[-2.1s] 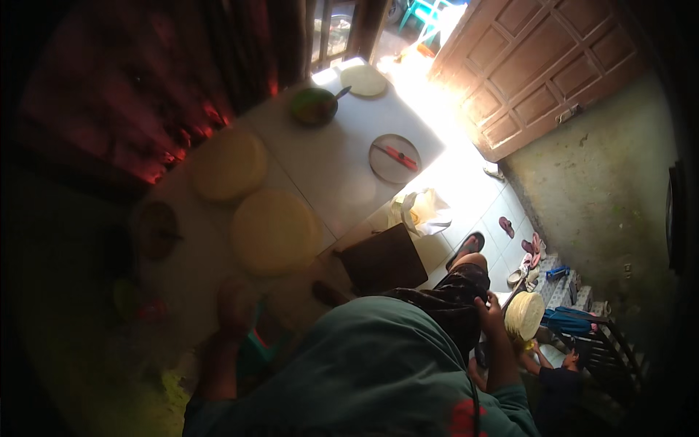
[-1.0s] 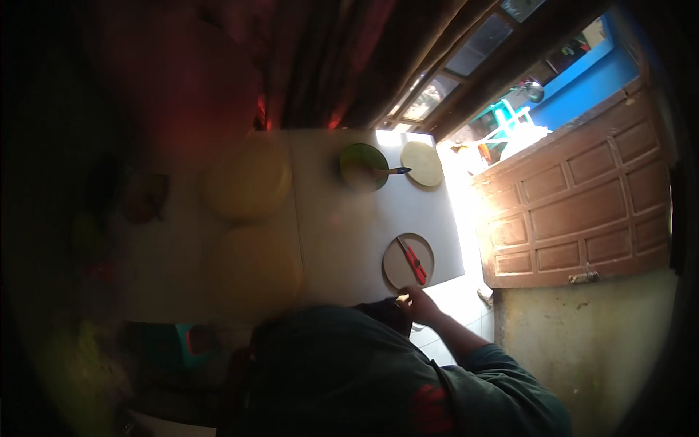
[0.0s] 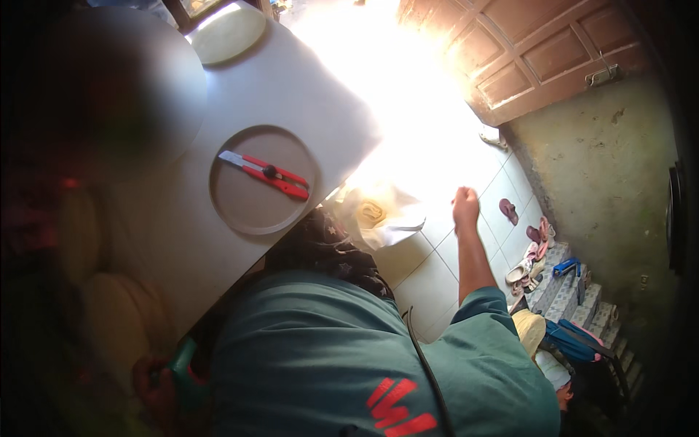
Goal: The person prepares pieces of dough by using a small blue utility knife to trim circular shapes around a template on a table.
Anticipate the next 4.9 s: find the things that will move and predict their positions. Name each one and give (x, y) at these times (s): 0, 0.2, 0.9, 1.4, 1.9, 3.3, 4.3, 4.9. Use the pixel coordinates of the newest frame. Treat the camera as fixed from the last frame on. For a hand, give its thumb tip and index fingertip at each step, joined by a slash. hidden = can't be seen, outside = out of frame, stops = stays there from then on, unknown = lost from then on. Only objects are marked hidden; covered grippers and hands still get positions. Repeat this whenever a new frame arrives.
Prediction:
thin round dough sheet with dark specks: hidden hidden (126, 326) (127, 327) (125, 330) (122, 326) (117, 328) (115, 316)
left hand: (166, 372)/(153, 362) (164, 366)/(146, 356) (167, 359)/(150, 350) (162, 360)/(149, 353) (162, 362)/(150, 355) (154, 350)/(146, 345) (137, 362)/(137, 361) (91, 333)/(93, 330)
right hand: (457, 190)/(455, 191) (415, 199)/(415, 194) (172, 318)/(157, 319) (156, 328)/(148, 327) (150, 328)/(150, 325) (136, 323)/(138, 315) (136, 333)/(130, 324) (178, 360)/(152, 358)

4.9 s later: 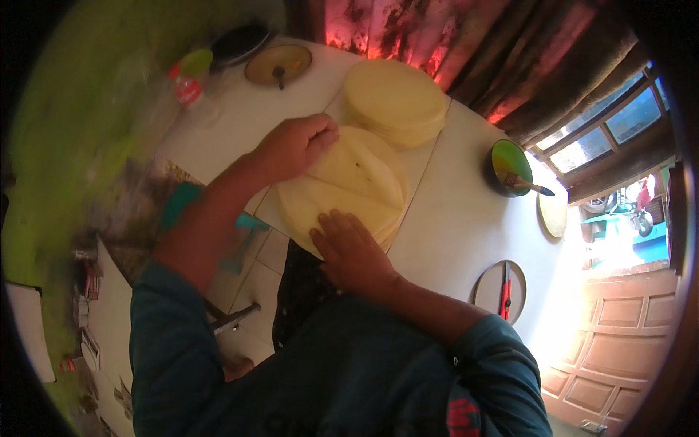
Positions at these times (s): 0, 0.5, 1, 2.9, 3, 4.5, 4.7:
thin round dough sheet with dark specks: (352, 172) (369, 120) (381, 97) (455, 235) (455, 236) (461, 236) (458, 241)
left hand: (333, 137)/(330, 136) (380, 73)/(373, 72) (361, 43)/(357, 45) (431, 279)/(438, 272) (427, 277)/(434, 270) (421, 273)/(425, 270) (412, 277)/(414, 277)
right hand: (325, 265)/(315, 230) (412, 142)/(407, 137) (429, 111)/(421, 104) (526, 288)/(532, 282) (516, 283)/(522, 276) (462, 280)/(466, 275) (462, 289)/(466, 283)

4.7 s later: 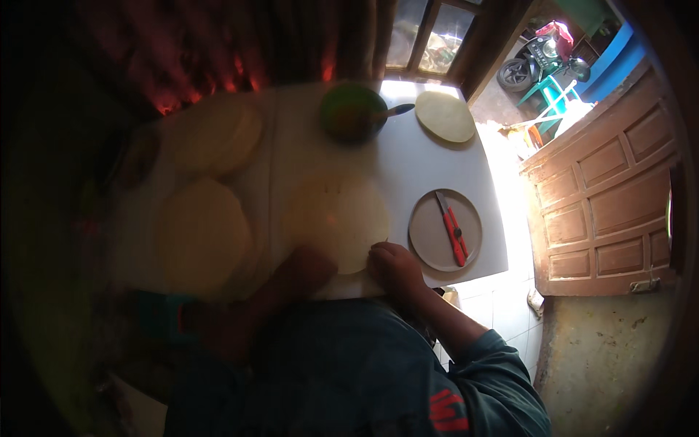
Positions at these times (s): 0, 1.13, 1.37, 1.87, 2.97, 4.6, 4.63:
pastry brush with blue-tipped wooden handle: (388, 114) (351, 93) (363, 99) (333, 262) (229, 270) hidden hidden
thin round dough sheet: (201, 236) (201, 236) (201, 236) (201, 236) (199, 238) (148, 184) (145, 183)
left hand: (321, 276)/(322, 274) (315, 141)/(320, 134) (320, 143)/(319, 137) (241, 284)/(233, 256) (221, 294)/(213, 272) (107, 208)/(105, 185) (104, 208)/(103, 185)
right hand: (372, 262)/(373, 254) (331, 117)/(337, 115) (342, 112)/(344, 106) (335, 265)/(337, 260) (249, 264)/(239, 258) (173, 153)/(165, 139) (172, 151)/(164, 136)

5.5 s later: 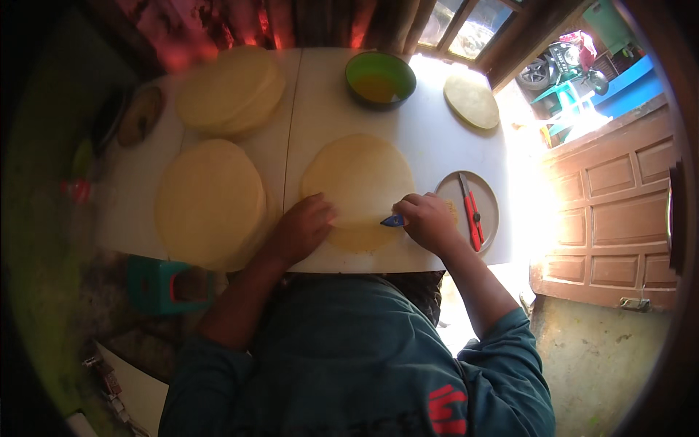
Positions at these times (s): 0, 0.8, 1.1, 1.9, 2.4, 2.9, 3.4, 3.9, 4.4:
pastry brush with blue-tipped wooden handle: (402, 220) (401, 239) (393, 197) (364, 253) (338, 200) (333, 224) (240, 236) (222, 215) (193, 150)
thin round dough sheet: (358, 181) (356, 195) stops
thin round dough sheet: (210, 202) (210, 202) (210, 202) (210, 202) (210, 202) (210, 202) (205, 197) (199, 194) (200, 179)
left hand: (326, 226)/(334, 212) (325, 239)/(327, 223) (320, 244)/(316, 216) (241, 263)/(237, 237) (226, 260)/(226, 242) (227, 265)/(222, 248) (223, 261)/(222, 243) (213, 248)/(206, 232) (165, 213)/(164, 209)
right hand: (404, 215)/(403, 213) (404, 236)/(400, 231) (391, 198)/(385, 185) (361, 236)/(357, 229) (341, 198)/(340, 192) (323, 220)/(310, 210) (245, 241)/(241, 233) (230, 225)/(229, 214) (199, 164)/(200, 152)

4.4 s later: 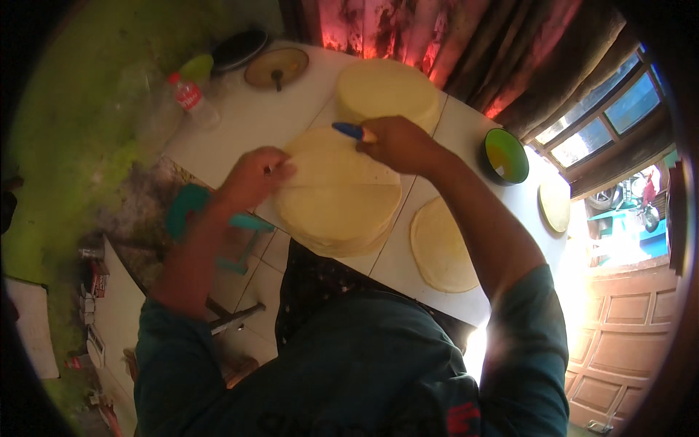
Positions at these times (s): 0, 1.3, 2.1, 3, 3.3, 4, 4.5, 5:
pastry brush with blue-tipped wooden handle: (359, 133) (474, 276) (457, 294) (407, 236) (439, 276) (464, 264) (362, 235) (361, 205)
thin round dough sheet: (336, 160) (455, 230) (447, 240) stops
left hand: (293, 170)/(289, 165) (422, 253)/(427, 247) (407, 269)/(417, 261) (365, 269)/(379, 247) (313, 238)/(322, 218) (313, 239)/(323, 225) (328, 239)/(332, 228) (321, 234)/(323, 223)
right hand: (361, 149)/(363, 139) (477, 276)/(476, 269) (465, 292)/(464, 291) (423, 236)/(426, 229) (450, 268)/(450, 260) (453, 259)/(455, 246) (368, 239)/(360, 227) (364, 219)/(368, 211)

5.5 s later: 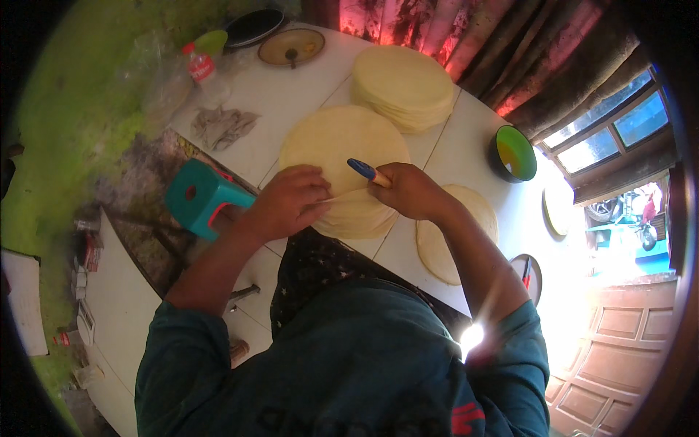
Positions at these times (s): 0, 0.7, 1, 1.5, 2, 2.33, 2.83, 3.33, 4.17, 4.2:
pastry brush with blue-tipped wooden handle: (371, 174) (378, 164) (370, 177) (344, 174) (386, 158) (416, 83) (500, 140) (553, 193) (468, 283) (468, 283)
thin round dough sheet: (344, 155) (344, 152) (345, 155) (345, 150) (347, 147) (367, 113) (452, 53) (515, 185) (461, 231) (461, 231)
left hand: (323, 208)/(325, 197) (312, 194)/(315, 187) (316, 194)/(317, 188) (320, 180)/(321, 163) (320, 143)/(317, 137) (327, 80)/(326, 82) outside (484, 171)/(481, 163) (417, 256)/(425, 250) (417, 256)/(425, 250)
right hand: (373, 192)/(378, 188) (373, 181)/(379, 183) (368, 198)/(376, 196) (350, 193)/(355, 183) (387, 175)/(392, 170) (412, 97)/(417, 98) (545, 55)/(550, 66) (540, 201)/(541, 199) (476, 282)/(477, 275) (476, 282)/(476, 275)

